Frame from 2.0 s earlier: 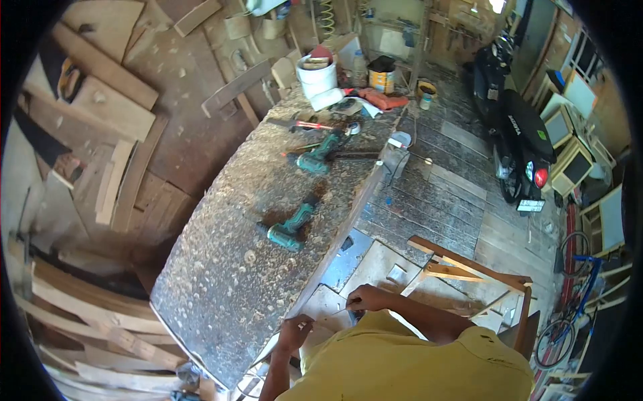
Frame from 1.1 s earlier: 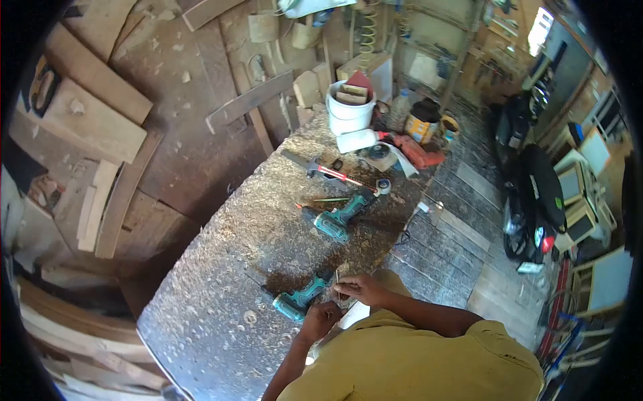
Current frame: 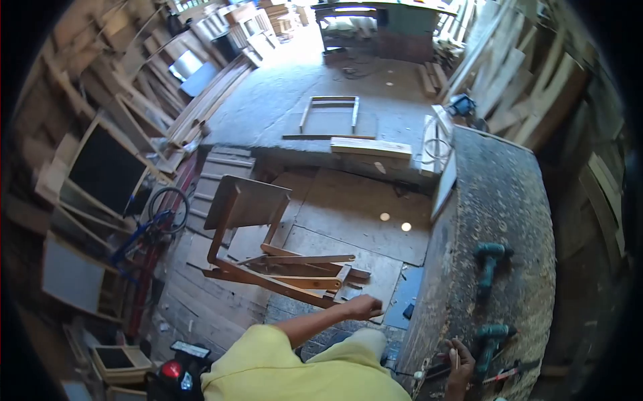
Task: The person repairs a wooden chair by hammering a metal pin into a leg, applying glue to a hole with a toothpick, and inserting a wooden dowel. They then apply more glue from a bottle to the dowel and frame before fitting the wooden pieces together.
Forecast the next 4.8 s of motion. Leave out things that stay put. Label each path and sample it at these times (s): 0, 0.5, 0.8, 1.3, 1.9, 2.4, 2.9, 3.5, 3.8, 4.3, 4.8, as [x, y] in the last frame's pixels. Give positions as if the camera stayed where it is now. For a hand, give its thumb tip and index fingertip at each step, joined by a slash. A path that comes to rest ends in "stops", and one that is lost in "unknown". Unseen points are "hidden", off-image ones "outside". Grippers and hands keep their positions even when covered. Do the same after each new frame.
thin wooden stick: hidden hidden hidden [243, 327] [218, 318] [250, 324] [284, 328] [351, 295] [346, 298] stops
wooden folding chair frame: [276, 263] [276, 263] [276, 263] [276, 263] [276, 263] [276, 263] [276, 263] [276, 263] [300, 283] stops
left hand: [382, 314]/[376, 312] [265, 347]/[261, 348] [256, 333]/[254, 334] [233, 334]/[238, 335] [216, 330]/[218, 329] [219, 332]/[222, 330] [245, 323]/[247, 323] [334, 279]/[337, 276] stops
right hand: [455, 350]/[455, 341] [356, 319]/[352, 315] [299, 334]/[299, 330] [237, 327]/[240, 326] [214, 324]/[217, 323] [217, 327]/[223, 329] [274, 328]/[276, 329] [344, 291]/[345, 289] stops

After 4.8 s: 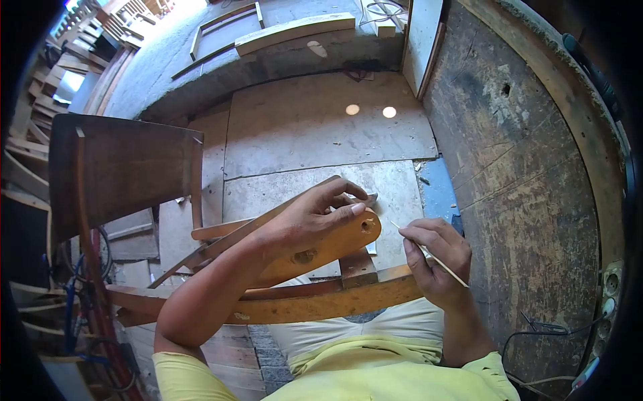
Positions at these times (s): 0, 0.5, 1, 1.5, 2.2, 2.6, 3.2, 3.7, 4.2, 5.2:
thin wooden stick: [430, 255] [431, 257] [431, 254] [400, 249] [384, 247] [399, 233] [402, 233] [422, 204] [425, 208] hidden
wooden folding chair frame: [276, 269] [275, 271] [276, 271] [287, 265] [289, 261] [286, 262] [285, 266] [207, 263] [178, 276] [178, 276]
small dark metal pin: [348, 200] [347, 201] [348, 200] [349, 200] hidden hidden hidden [367, 207] hidden hidden
left hand: [365, 207]/[365, 202] [367, 206]/[362, 208] [368, 205]/[366, 208] [367, 208]/[365, 207] [367, 214]/[364, 208] [367, 219]/[358, 205] [367, 218]/[355, 207] [365, 219]/[359, 203] [351, 223]/[359, 204] [365, 212]/[366, 208]
right hand: [409, 242]/[409, 231] [408, 245]/[407, 233] [409, 244]/[406, 232] [384, 244]/[382, 235] [368, 239]/[375, 233] [379, 230]/[381, 225] [378, 233]/[379, 229] [401, 210]/[404, 216] [415, 203]/[409, 209] [345, 233]/[357, 219]

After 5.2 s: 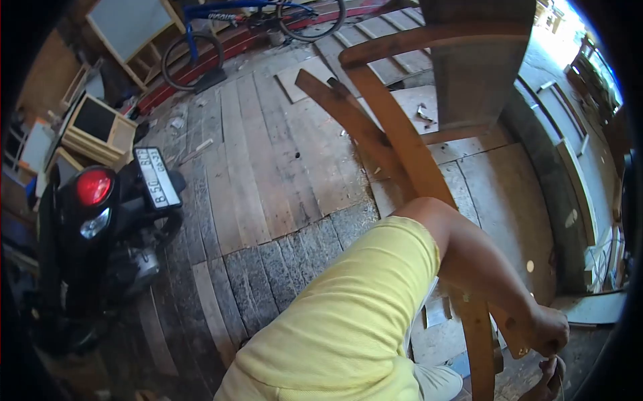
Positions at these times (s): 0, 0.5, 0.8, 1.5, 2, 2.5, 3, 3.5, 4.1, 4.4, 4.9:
thin wooden stick: hidden hidden hidden hidden hidden [553, 369] [555, 368] [550, 355] [553, 345] [559, 339] [551, 361]
left hand: [547, 353]/[547, 352] [549, 353]/[550, 349] [552, 355]/[553, 358] [534, 347]/[535, 347] [535, 343]/[535, 344] [546, 343]/[548, 343] [542, 353]/[541, 352] [544, 349]/[540, 347] [550, 340]/[551, 338] [556, 335]/[556, 333] [551, 355]/[552, 354]
right hand: [558, 359]/[553, 356] [559, 355]/[561, 357] [559, 370]/[558, 363] [548, 358]/[552, 350] [538, 358]/[541, 354] [543, 363]/[547, 355] [550, 362]/[550, 359] [557, 364]/[564, 362] [553, 351]/[553, 352] [557, 347]/[558, 349] [554, 364]/[551, 360]

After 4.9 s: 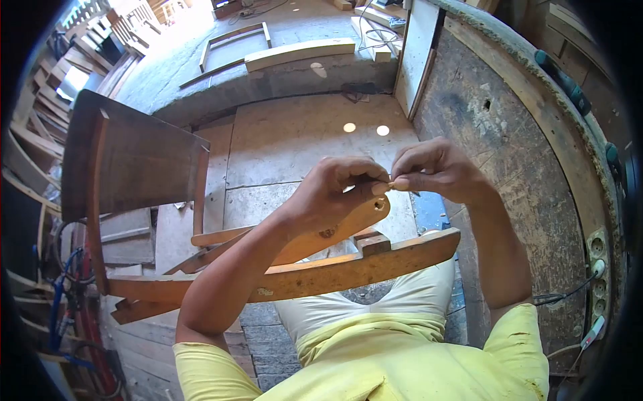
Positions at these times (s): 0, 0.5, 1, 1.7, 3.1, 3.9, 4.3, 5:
thin wooden stick: [391, 184] [397, 194] [403, 203] [386, 225] [384, 222] [387, 220] [383, 220] [380, 226]
wooden folding chair frame: [281, 253] [281, 253] [281, 253] [300, 246] stops
left hand: [380, 186]/[383, 180] [369, 165]/[374, 158] [376, 183]/[378, 175] [378, 189]/[374, 196] stops
right hand: [395, 182]/[392, 181] [401, 165]/[392, 170] [394, 182]/[394, 176] [394, 209]/[393, 204] [395, 206]/[387, 196] stops

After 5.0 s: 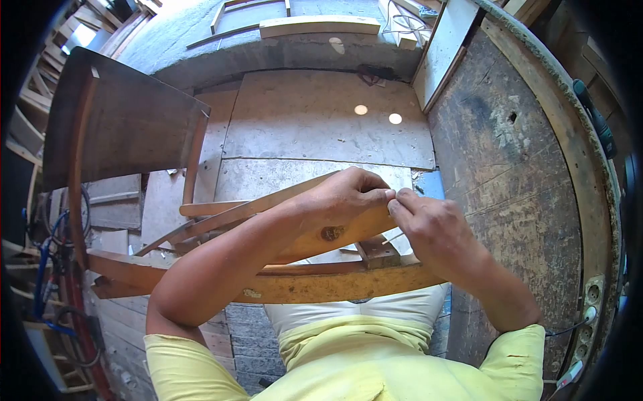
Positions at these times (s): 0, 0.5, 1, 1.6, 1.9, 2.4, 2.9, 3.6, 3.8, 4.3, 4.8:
thin wooden stick: [393, 238] [422, 226] [398, 243] hidden hidden hidden hidden hidden hidden hidden hidden
wooden folding chair frame: [295, 252] [295, 250] [297, 251] [302, 250] [344, 264] [345, 273] [338, 267] [281, 263] [291, 254] stops
black metal pincers: hidden hidden hidden hidden hidden hidden hidden [615, 234] [516, 212] [442, 227] [437, 215]
left hand: [394, 195]/[388, 198] [396, 197]/[389, 201] [397, 196]/[387, 199] [397, 205]/[389, 205] [439, 232]/[422, 235] [438, 253]/[412, 256] [430, 246]/[400, 249] [412, 227]/[399, 221] [396, 200]/[384, 212] [395, 193]/[384, 199] [394, 192]/[384, 195]
right hand: [409, 219]/[402, 207] [406, 219]/[404, 207] [406, 224]/[403, 207] [405, 231]/[405, 219] [566, 230]/[569, 217] unknown

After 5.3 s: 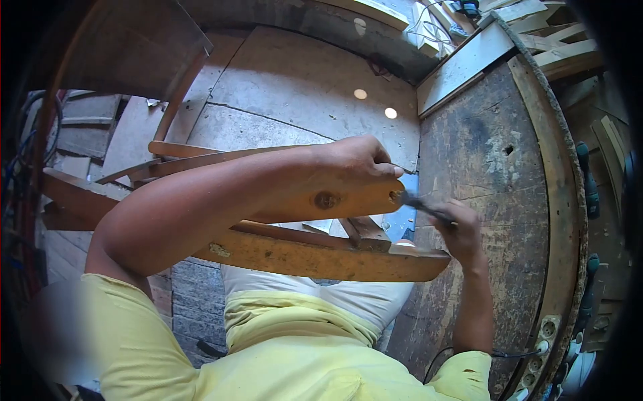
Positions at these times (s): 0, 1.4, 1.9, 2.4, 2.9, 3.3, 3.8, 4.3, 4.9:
wooden folding chair frame: [281, 212] [281, 207] [275, 204] [397, 253] [408, 263] [339, 247] [281, 218] [268, 206] [273, 204]
black metal pincers: [426, 208] [435, 199] [441, 198] [590, 180] [591, 285] [591, 285] hidden hidden hidden
claw hammer with red handle: hidden hidden hidden hidden hidden [585, 313] hidden [554, 222] [460, 209]
left hand: [405, 175]/[387, 178] [399, 195]/[384, 184] [399, 188]/[380, 185] [454, 245]/[430, 244] [463, 253]/[436, 253] [450, 234]/[423, 232] [415, 210]/[398, 210] [396, 198]/[388, 187] [388, 195]/[382, 181]
right hand: [433, 218]/[438, 211] [427, 229]/[437, 216] [438, 225]/[443, 200] [563, 209]/[576, 194] [594, 279]/[599, 273] [586, 313]/[588, 318] unknown

